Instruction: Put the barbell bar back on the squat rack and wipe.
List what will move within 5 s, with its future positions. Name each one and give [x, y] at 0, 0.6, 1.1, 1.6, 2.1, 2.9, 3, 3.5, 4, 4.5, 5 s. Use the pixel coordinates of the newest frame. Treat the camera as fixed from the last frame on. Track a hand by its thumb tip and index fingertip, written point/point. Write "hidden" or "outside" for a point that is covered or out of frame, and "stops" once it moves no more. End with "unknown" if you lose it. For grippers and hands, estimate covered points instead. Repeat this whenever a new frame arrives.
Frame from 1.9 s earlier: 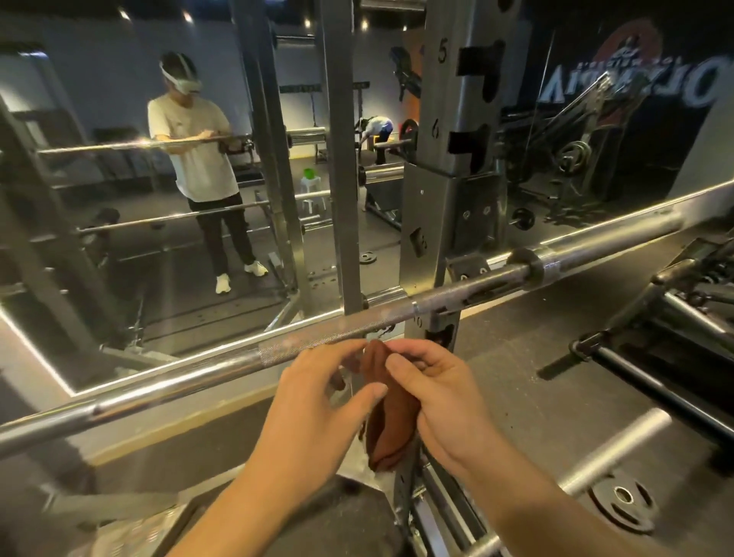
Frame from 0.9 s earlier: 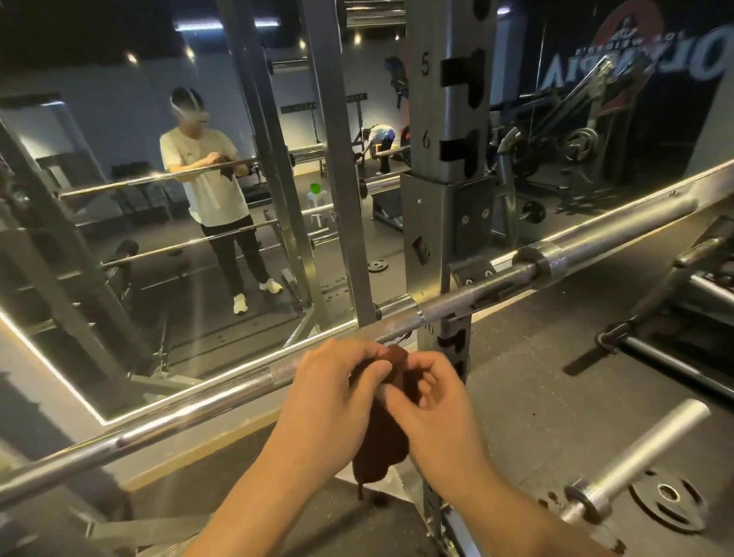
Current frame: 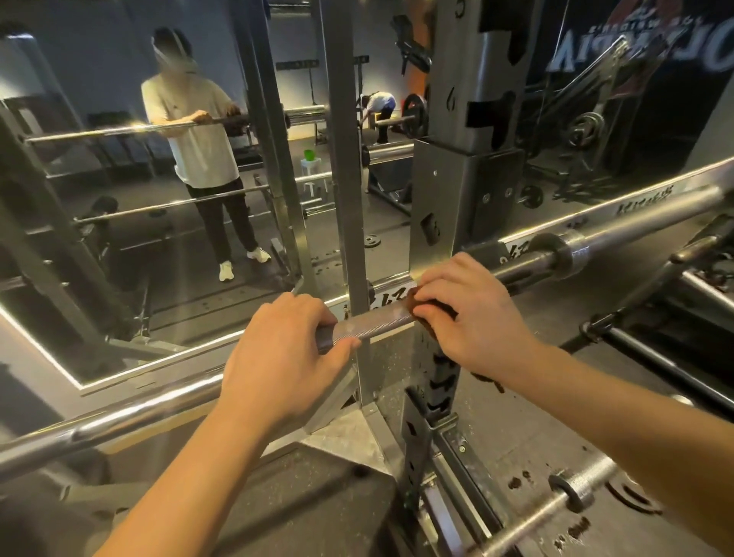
reddish-brown cloth: [429, 310] [408, 304] [429, 307] [429, 317] [414, 323] [428, 318] [395, 326] [408, 381] [434, 376] [384, 335] [397, 372]
steel barbell with one black plate: [367, 324] [363, 319] [358, 314] [355, 314] [357, 315] [335, 338] [328, 341] [290, 353] [274, 352] [267, 355] [268, 355]
left hand: [363, 336]/[339, 332] [363, 339]/[340, 337] [361, 337]/[337, 333] [359, 339]/[336, 333] [360, 339]/[335, 334] [316, 356]/[281, 355] [315, 359]/[283, 356] [310, 365]/[281, 357] [306, 364]/[276, 356] stops
right hand: [419, 306]/[417, 300] [384, 302]/[383, 303] [411, 308]/[406, 305] [407, 315]/[403, 311] [392, 320]/[384, 316] [403, 311]/[393, 303] [375, 320]/[365, 313] [344, 322]/[336, 329] [362, 323]/[350, 326] [352, 337]/[341, 331] [330, 320]/[324, 325]

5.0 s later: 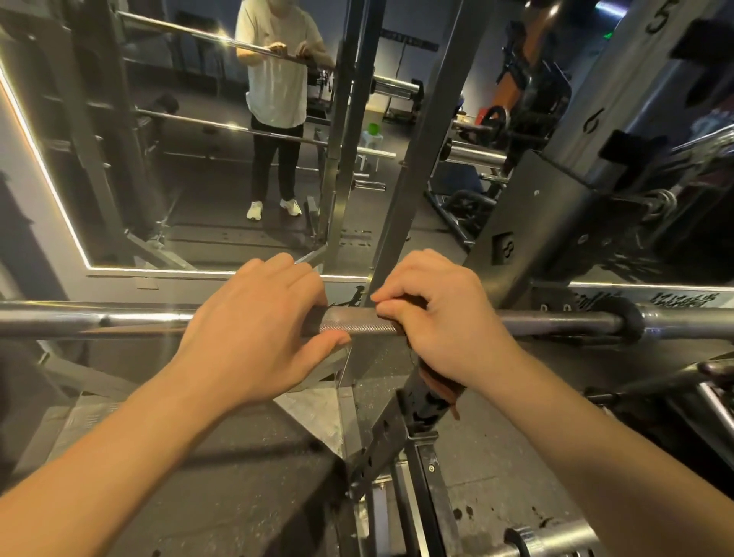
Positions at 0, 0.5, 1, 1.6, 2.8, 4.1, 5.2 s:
reddish-brown cloth: [436, 381] [428, 391] [353, 331] [374, 389] [339, 335] [466, 355] [441, 382]
steel barbell with one black plate: [353, 320] [343, 321] [292, 321] [297, 321] [284, 319] [350, 318] [362, 319]
left hand: [350, 334]/[316, 314] [353, 335]/[323, 314] [294, 341]/[267, 316] [292, 340]/[265, 317] [291, 334]/[262, 317] [290, 354]/[278, 309] [350, 354]/[337, 325]
right hand: [384, 301]/[376, 304] [380, 314]/[366, 306] [328, 320]/[316, 315] [334, 299]/[323, 303] [316, 323]/[306, 320] [467, 321]/[457, 303] [372, 337]/[405, 319]

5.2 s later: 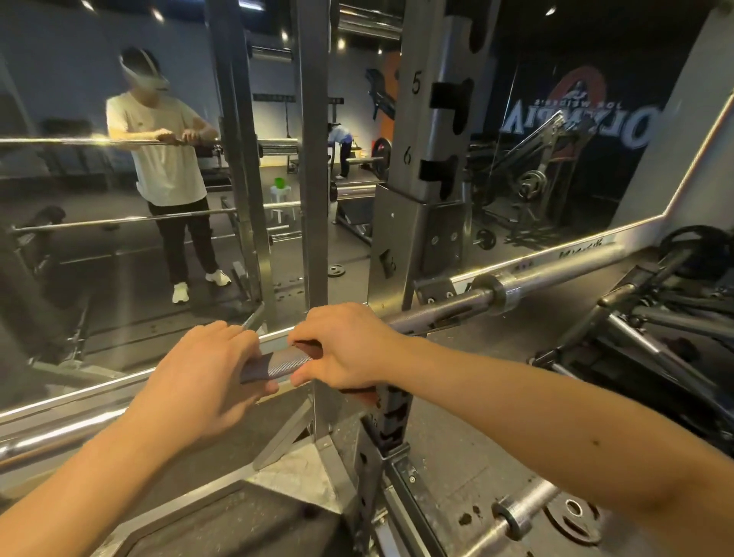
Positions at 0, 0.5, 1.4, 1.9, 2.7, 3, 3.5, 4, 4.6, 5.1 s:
reddish-brown cloth: [358, 393] [364, 343] [272, 351] [196, 451] outside [107, 434] outside outside outside outside
steel barbell with one black plate: [275, 364] [279, 363] [243, 376] [148, 410] outside outside outside outside outside hidden
left hand: [274, 398]/[251, 377] [282, 373]/[258, 380] [243, 380]/[232, 369] [138, 422]/[115, 411] outside outside outside unknown
right hand: [289, 376]/[314, 351] [293, 365]/[301, 362] [272, 353]/[258, 339] [170, 345]/[162, 332] outside [108, 437]/[123, 385] outside outside outside outside

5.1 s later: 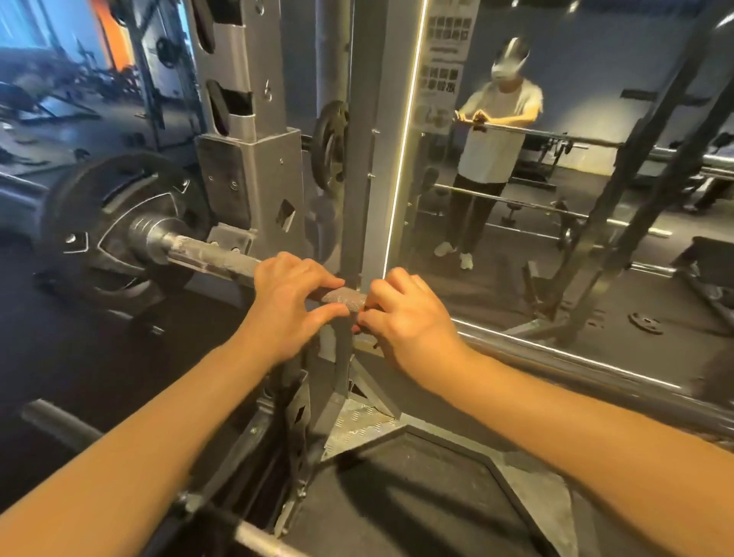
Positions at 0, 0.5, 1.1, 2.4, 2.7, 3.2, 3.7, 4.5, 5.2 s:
reddish-brown cloth: [365, 328] [378, 331] [366, 324] [369, 325] [339, 313] [319, 304] [306, 301] [262, 286] [357, 310]
steel barbell with one black plate: [350, 300] [357, 303] [333, 294] [331, 294] [304, 284] [287, 280] [275, 276] [242, 265] [314, 289]
left hand: [346, 309]/[340, 284] [344, 309]/[342, 287] [298, 293]/[297, 273] [291, 290]/[295, 272] [285, 291]/[285, 270] [256, 274]/[259, 262] [241, 270]/[238, 254] [228, 265]/[229, 251] [297, 305]/[295, 270]
right hand: [367, 330]/[365, 317] [382, 339]/[378, 326] [358, 320]/[357, 309] [367, 315]/[370, 312] [324, 291]/[326, 288] [329, 303]/[314, 301] [308, 303]/[315, 309] [267, 294]/[265, 287] [362, 332]/[364, 290]

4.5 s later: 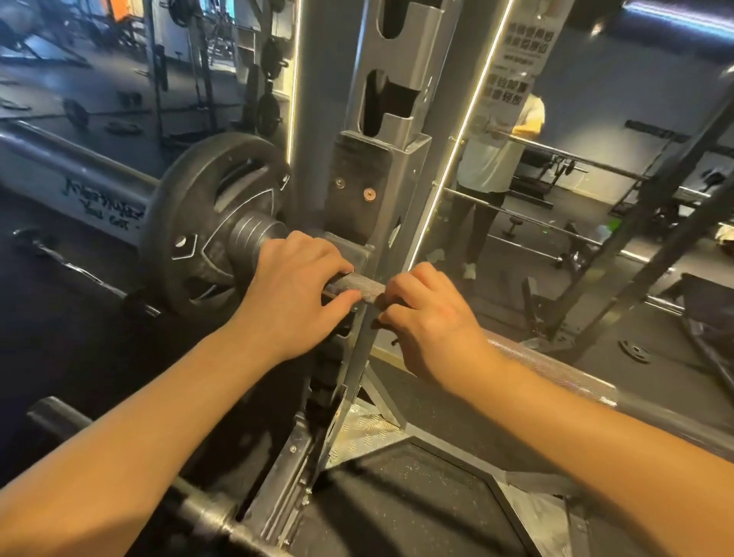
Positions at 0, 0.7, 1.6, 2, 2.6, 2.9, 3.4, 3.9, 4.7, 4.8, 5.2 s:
reddish-brown cloth: [384, 316] [500, 358] [545, 384] [497, 363] [561, 400] [491, 367] [580, 405] [564, 396] [413, 329] [460, 351] [380, 313]
steel barbell with one black plate: [367, 289] [452, 329] [477, 339] [465, 333] [502, 351] [467, 336] [523, 359] [516, 356] [391, 300] [411, 309] [350, 283]
left hand: [360, 291]/[352, 271] [436, 347]/[435, 304] [456, 339]/[444, 312] [451, 338]/[451, 305] [446, 337]/[441, 307] [449, 339]/[442, 311] [447, 339]/[438, 312] [446, 338]/[435, 311] [380, 279]/[364, 272] [371, 268]/[353, 270] [326, 246]/[331, 253]
right hand: [388, 326]/[389, 317] [504, 384]/[514, 338] [542, 377]/[525, 339] [503, 387]/[501, 345] [556, 408]/[562, 377] [497, 382]/[492, 363] [597, 417]/[582, 385] [577, 397]/[568, 379] [445, 345]/[422, 329] [480, 365]/[457, 344] [394, 326]/[387, 306]

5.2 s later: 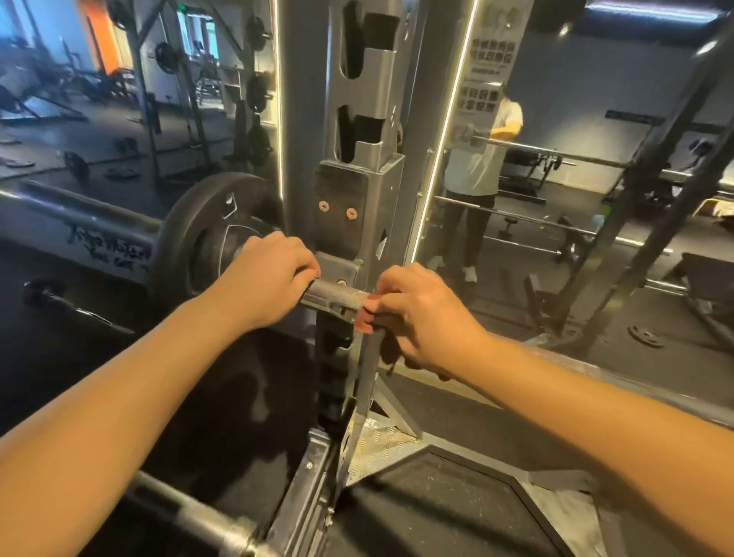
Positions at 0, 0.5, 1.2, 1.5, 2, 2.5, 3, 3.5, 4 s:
reddish-brown cloth: [373, 322] [405, 329] [350, 298] [351, 297] [354, 303] [351, 328] [284, 266] [476, 353] [463, 346]
steel barbell with one black plate: [342, 296] [350, 298] [471, 334] [483, 336] [474, 337] [300, 280] [269, 267] [394, 312] [415, 320]
left hand: [316, 265]/[322, 271] [315, 266]/[314, 279] [314, 268]/[311, 283] [315, 269]/[311, 283] [314, 267]/[311, 284] [275, 272]/[293, 247] [255, 273]/[275, 243] [324, 268]/[340, 266] [362, 281]/[373, 285]
right hand: [386, 332]/[378, 314] [386, 325]/[384, 307] [337, 289]/[338, 287] [340, 292]/[341, 288] [348, 301]/[347, 298] [320, 277]/[312, 276] [281, 268]/[279, 256] [466, 338]/[457, 324] [459, 355]/[446, 331]

